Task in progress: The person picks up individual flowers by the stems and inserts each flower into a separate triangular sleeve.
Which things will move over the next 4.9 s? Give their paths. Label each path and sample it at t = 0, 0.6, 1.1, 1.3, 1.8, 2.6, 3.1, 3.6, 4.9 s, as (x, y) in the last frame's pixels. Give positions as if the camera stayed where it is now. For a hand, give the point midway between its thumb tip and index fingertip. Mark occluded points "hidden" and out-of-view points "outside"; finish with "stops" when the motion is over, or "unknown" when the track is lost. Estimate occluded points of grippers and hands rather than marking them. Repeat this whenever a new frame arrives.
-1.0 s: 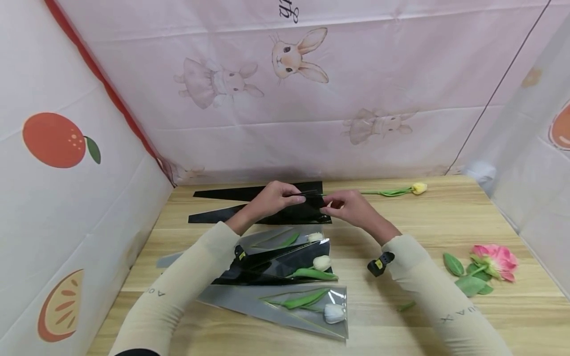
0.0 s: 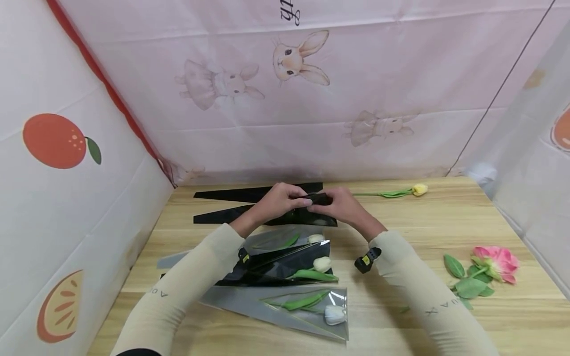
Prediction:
right hand: (305, 204) (306, 204) (307, 205) (307, 205) (309, 204) (312, 210) (323, 211) (360, 196) (370, 194)

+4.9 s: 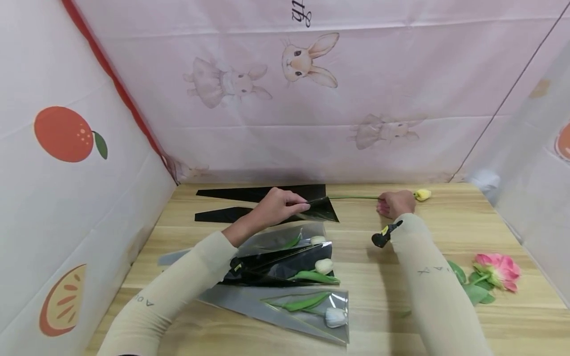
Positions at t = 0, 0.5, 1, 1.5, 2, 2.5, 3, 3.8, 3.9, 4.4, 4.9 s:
yellow tulip: (392, 199) (390, 200) (393, 194) (397, 192) (414, 177) (413, 169) (415, 167) (392, 169) (393, 171) (375, 179) (361, 189)
right hand: (374, 197) (375, 198) (381, 195) (387, 192) (398, 180) (397, 175) (396, 174) (374, 173) (370, 174) (351, 186) (341, 194)

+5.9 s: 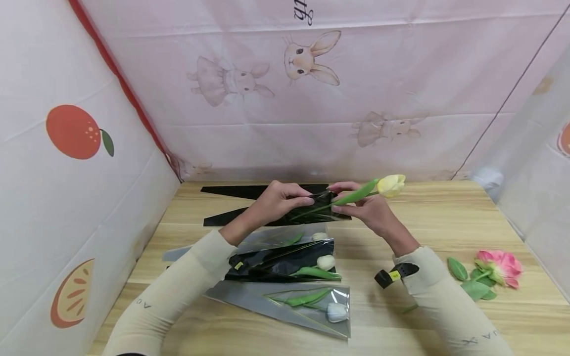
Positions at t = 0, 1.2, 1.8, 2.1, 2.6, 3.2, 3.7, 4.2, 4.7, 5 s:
yellow tulip: (347, 199) (322, 203) (327, 204) (332, 207) (343, 204) (332, 204) (325, 207) (317, 211) (313, 208) (314, 207)
right hand: (328, 203) (306, 200) (331, 208) (346, 206) (357, 196) (348, 195) (337, 201) (332, 210) (324, 201) (325, 203)

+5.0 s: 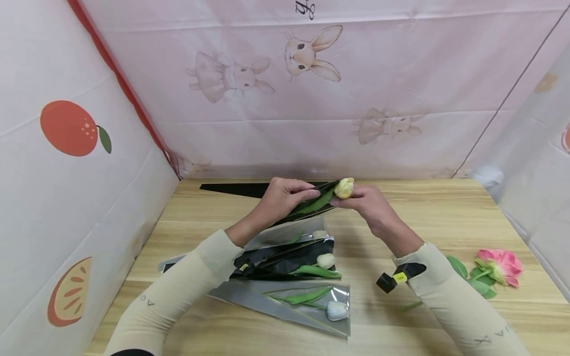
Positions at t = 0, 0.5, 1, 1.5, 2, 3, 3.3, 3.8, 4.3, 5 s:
yellow tulip: (314, 205) (311, 208) (312, 207) (317, 210) (321, 211) (316, 213) (316, 214) (312, 213) (301, 220) (296, 224)
black triangular flower sleeve: (289, 215) (289, 216) (288, 214) (290, 216) (294, 217) (293, 216) (292, 217) (287, 215) (276, 219) (274, 223)
left hand: (315, 193) (317, 192) (317, 192) (317, 193) (320, 196) (321, 193) (319, 194) (314, 191) (308, 196) (306, 206)
right hand: (326, 200) (324, 204) (327, 206) (355, 193) (360, 172) (338, 177) (326, 187) (336, 206) (343, 201) (333, 193)

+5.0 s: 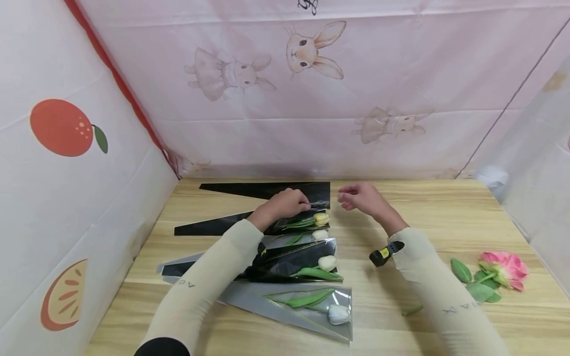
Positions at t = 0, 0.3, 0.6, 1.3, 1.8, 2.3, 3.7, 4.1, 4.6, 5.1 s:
black triangular flower sleeve: (267, 191) (267, 191) (267, 191) (268, 189) (267, 191) (267, 191) (279, 190) (288, 189) (291, 196) (294, 196)
left hand: (307, 207) (309, 208) (307, 203) (298, 189) (296, 189) (297, 189) (306, 180) (312, 174) (315, 179) (313, 183)
right hand: (335, 193) (333, 194) (332, 193) (329, 192) (327, 192) (325, 192) (326, 185) (328, 180) (325, 183) (328, 187)

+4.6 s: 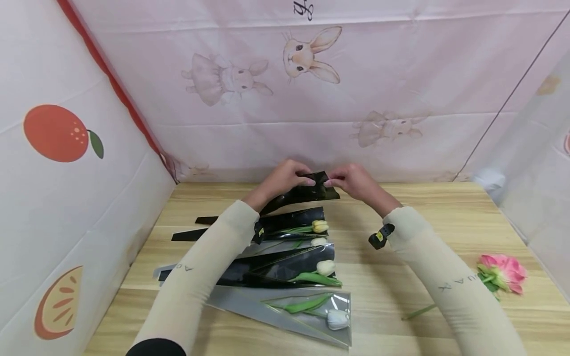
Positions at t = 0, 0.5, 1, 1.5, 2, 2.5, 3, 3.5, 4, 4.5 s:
black triangular flower sleeve: (286, 196) (287, 196) (291, 199) (291, 200) (294, 201) (296, 202) (299, 201) (306, 200) (308, 204) (305, 208)
left hand: (313, 183) (311, 187) (315, 188) (315, 188) (317, 190) (319, 193) (324, 188) (308, 192) (305, 197) (303, 201)
right hand: (323, 186) (326, 191) (331, 183) (331, 181) (331, 183) (328, 189) (331, 197) (342, 199) (343, 206) (344, 206)

